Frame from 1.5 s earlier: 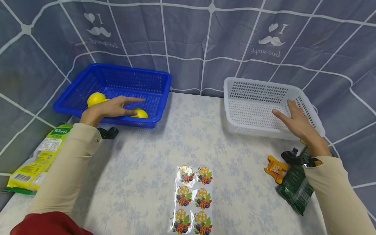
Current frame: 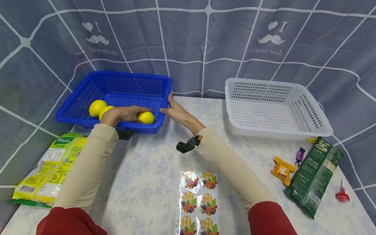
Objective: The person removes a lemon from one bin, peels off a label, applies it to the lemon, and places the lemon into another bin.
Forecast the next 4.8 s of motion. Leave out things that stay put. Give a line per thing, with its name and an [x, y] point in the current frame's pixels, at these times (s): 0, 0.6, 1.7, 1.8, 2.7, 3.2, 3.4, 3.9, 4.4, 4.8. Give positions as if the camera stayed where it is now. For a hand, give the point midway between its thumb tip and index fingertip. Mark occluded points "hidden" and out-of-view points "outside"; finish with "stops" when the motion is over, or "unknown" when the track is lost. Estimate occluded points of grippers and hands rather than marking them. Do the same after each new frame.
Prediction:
yellow lemon: [146, 117] [141, 102] [182, 117] [189, 119] [202, 131] [202, 134] stops
sheet of fruit stickers: [198, 205] [198, 205] [198, 205] [198, 205] [198, 205] [198, 205] [198, 205] [198, 205] [200, 199] [200, 195]
round fruit sticker: [209, 180] [209, 180] [209, 180] [209, 180] [209, 180] [209, 180] [209, 180] [209, 180] [210, 176] [212, 170]
left hand: [146, 116] [140, 101] [182, 116] [189, 118] [198, 130] [197, 133] [198, 134] [199, 131] [195, 136] [192, 164]
right hand: [164, 99] [164, 99] [187, 116] [192, 117] [203, 131] [206, 133] [214, 139] [203, 175] [206, 173] [205, 167]

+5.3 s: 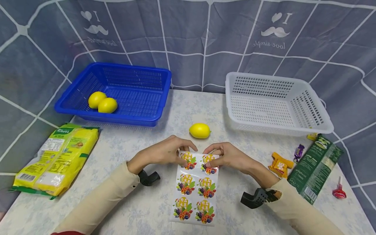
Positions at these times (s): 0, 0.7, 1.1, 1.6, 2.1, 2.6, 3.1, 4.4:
yellow lemon: [200, 131] [200, 131] [200, 131] [200, 130] [195, 135] [194, 136] [194, 138] [199, 133]
sheet of fruit stickers: [196, 188] [196, 197] stops
round fruit sticker: [188, 161] [190, 144] [191, 138] [193, 134] [197, 135] [197, 135] [197, 137] [201, 133]
round fruit sticker: [209, 164] [207, 175] stops
left hand: [191, 159] [188, 142] [188, 135] [190, 130] [192, 130] [192, 129] [189, 133] [198, 133]
right hand: [203, 161] [201, 172] [204, 139] [194, 132] [190, 136] [188, 135] [187, 137] [197, 130]

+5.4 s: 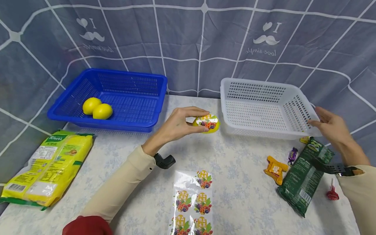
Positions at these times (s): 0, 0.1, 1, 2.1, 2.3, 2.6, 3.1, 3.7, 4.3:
yellow lemon: [207, 124] [210, 121] [247, 118] [238, 123] stops
round fruit sticker: [208, 122] [211, 119] [249, 118] [240, 123] stops
left hand: [207, 122] [211, 119] [249, 118] [238, 115] [224, 114] [189, 110] [120, 99] [99, 105] [104, 107]

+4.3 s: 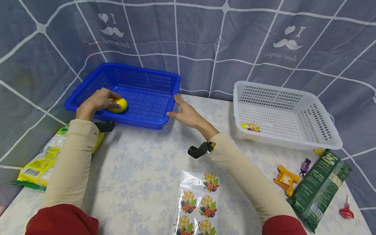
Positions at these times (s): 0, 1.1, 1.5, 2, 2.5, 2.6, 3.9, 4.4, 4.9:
yellow lemon: [118, 105] [123, 95] [128, 97] [162, 105] [193, 112] [198, 112] [205, 125] stops
sheet of fruit stickers: [198, 206] [198, 206] [198, 206] [198, 206] [198, 206] [198, 206] [198, 206] [198, 206] [202, 192]
round fruit sticker: [210, 183] [210, 183] [210, 183] [210, 183] [210, 183] [210, 183] [210, 183] [210, 183] [211, 165]
left hand: [118, 102] [121, 95] [126, 96] [159, 104] [191, 110] [194, 110] [200, 124] [203, 126] [209, 125]

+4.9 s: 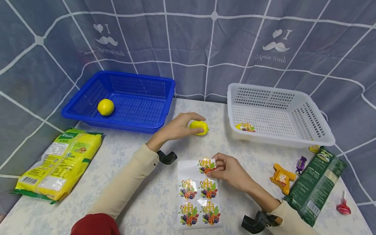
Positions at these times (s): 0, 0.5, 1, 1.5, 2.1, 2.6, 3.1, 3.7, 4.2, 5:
yellow lemon: [199, 128] [200, 127] [200, 127] [200, 127] [200, 127] [200, 127] [199, 135] [200, 140] stops
sheet of fruit stickers: [199, 193] [199, 177] [197, 174] [196, 194] [198, 199] stops
round fruit sticker: [207, 166] [209, 152] [207, 149] [205, 139] [201, 138] [197, 140] [196, 139] [201, 139] stops
left hand: [203, 127] [206, 147] [204, 141] [201, 135] [198, 134] [194, 134] [194, 134] [198, 134] stops
right hand: [208, 171] [211, 157] [210, 161] [206, 174] [212, 155] [202, 126] [196, 135] [197, 141] stops

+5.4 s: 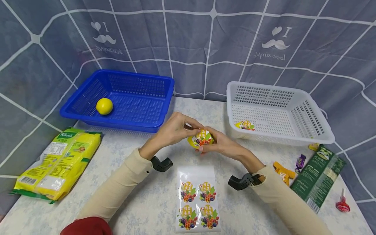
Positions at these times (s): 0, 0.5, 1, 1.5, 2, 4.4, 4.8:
yellow lemon: [200, 138] [202, 138] [203, 139] [207, 134] [207, 132] [247, 116] [246, 118]
round fruit sticker: [203, 138] [204, 137] [205, 137] [207, 131] [208, 130] [247, 115] [246, 118]
left hand: [200, 130] [201, 131] [200, 132] [206, 131] [209, 132] [244, 115] [242, 117]
right hand: [196, 140] [195, 138] [197, 138] [199, 135] [202, 132] [326, 123] [325, 123]

